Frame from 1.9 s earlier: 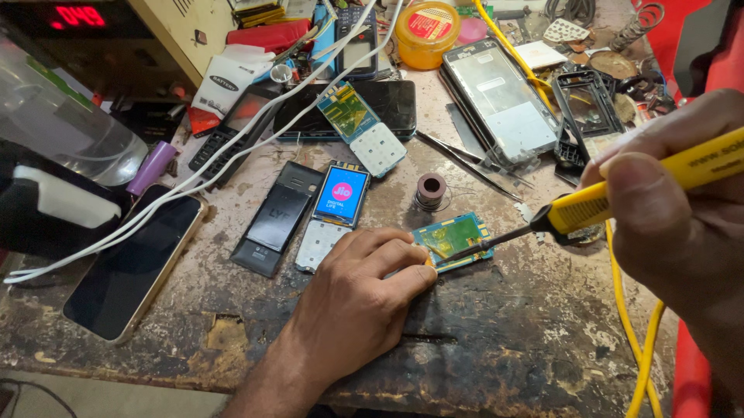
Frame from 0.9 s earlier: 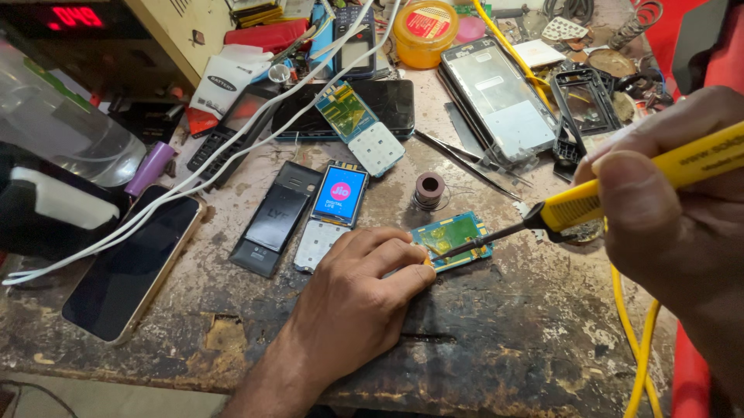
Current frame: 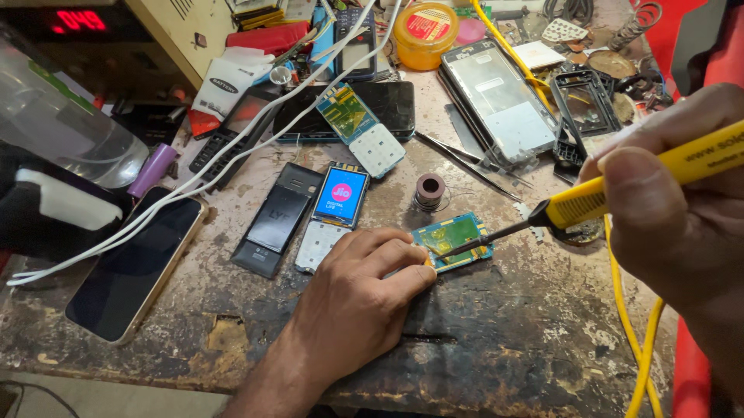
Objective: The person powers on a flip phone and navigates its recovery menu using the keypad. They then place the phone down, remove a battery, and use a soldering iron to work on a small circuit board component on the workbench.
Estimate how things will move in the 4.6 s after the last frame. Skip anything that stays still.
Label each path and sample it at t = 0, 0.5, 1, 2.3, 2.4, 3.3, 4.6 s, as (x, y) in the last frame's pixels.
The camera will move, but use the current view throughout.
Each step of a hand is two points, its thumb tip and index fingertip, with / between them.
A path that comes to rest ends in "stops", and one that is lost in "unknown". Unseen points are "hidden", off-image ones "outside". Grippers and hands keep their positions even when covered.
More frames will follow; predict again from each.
yellow soldering iron: (599, 197) (597, 201) (652, 162) (706, 116) (737, 105) outside outside
green phone circuit board: (451, 243) (451, 242) (449, 242) (454, 276) (438, 276) stops
left hand: (413, 286)/(427, 274) (414, 284)/(428, 273) (416, 286)/(426, 274) (437, 302)/(463, 238) (503, 282)/(512, 217) (557, 303)/(485, 255) (430, 154)/(430, 149)
right hand: (614, 169)/(627, 147) (612, 171)/(629, 156) (723, 102)/(692, 141) outside outside outside outside

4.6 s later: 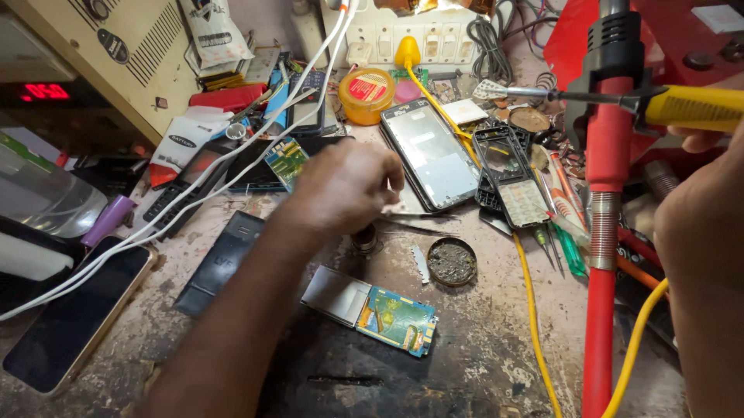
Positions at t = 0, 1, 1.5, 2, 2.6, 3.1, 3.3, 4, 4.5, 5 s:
yellow soldering iron: (674, 107) (669, 107) (665, 108) (657, 109) (646, 110) (644, 108) (643, 110) (641, 111) (638, 111) (635, 108)
dark metal tweezers: (416, 222) (402, 219) (409, 223) (422, 210) (317, 243) (360, 226) (386, 235) (415, 232) (419, 234) (400, 217)
left hand: (390, 195)/(391, 190) (353, 208)/(368, 195) (373, 218)/(364, 208) (400, 214)/(404, 205) (323, 264)/(311, 238) (396, 235)/(375, 219) (402, 248)/(389, 232) (430, 249)/(423, 237) (431, 251)/(425, 236) (429, 238)/(419, 227)
right hand: (733, 91)/(691, 128) (726, 89)/(685, 126) (729, 92)/(687, 129) (723, 93)/(683, 131) (695, 103)/(662, 138) (693, 101)/(660, 137) (694, 102)/(660, 138) (695, 102)/(661, 138) (694, 103)/(660, 140) (692, 97)/(658, 134)

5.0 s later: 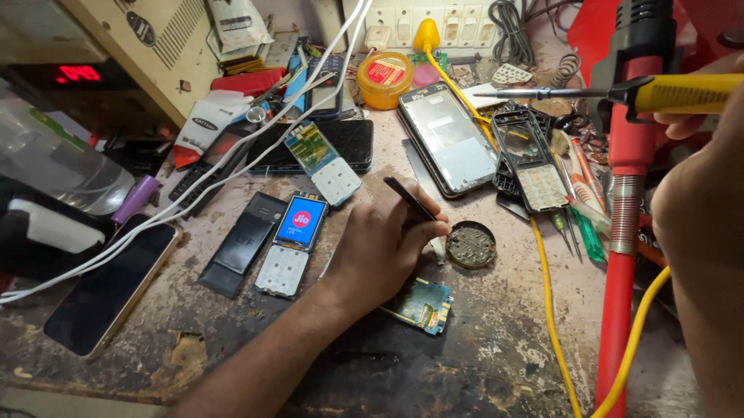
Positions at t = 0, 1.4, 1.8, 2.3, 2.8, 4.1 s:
yellow soldering iron: (663, 94) (654, 144) (645, 78) (506, 135) (521, 121) (481, 138)
dark metal tweezers: (415, 203) (442, 199) (428, 195) (414, 179) (428, 182) (439, 199)
left hand: (443, 225)/(434, 213) (464, 215)/(453, 201) (462, 203)/(450, 192) (454, 186)/(439, 176) (466, 196)/(450, 185) (454, 219)/(443, 202)
right hand: (725, 82)/(686, 122) (730, 101)/(695, 135) (624, 108)/(626, 87) (477, 205)/(492, 171) (496, 168)/(511, 144) (469, 263)/(468, 178)

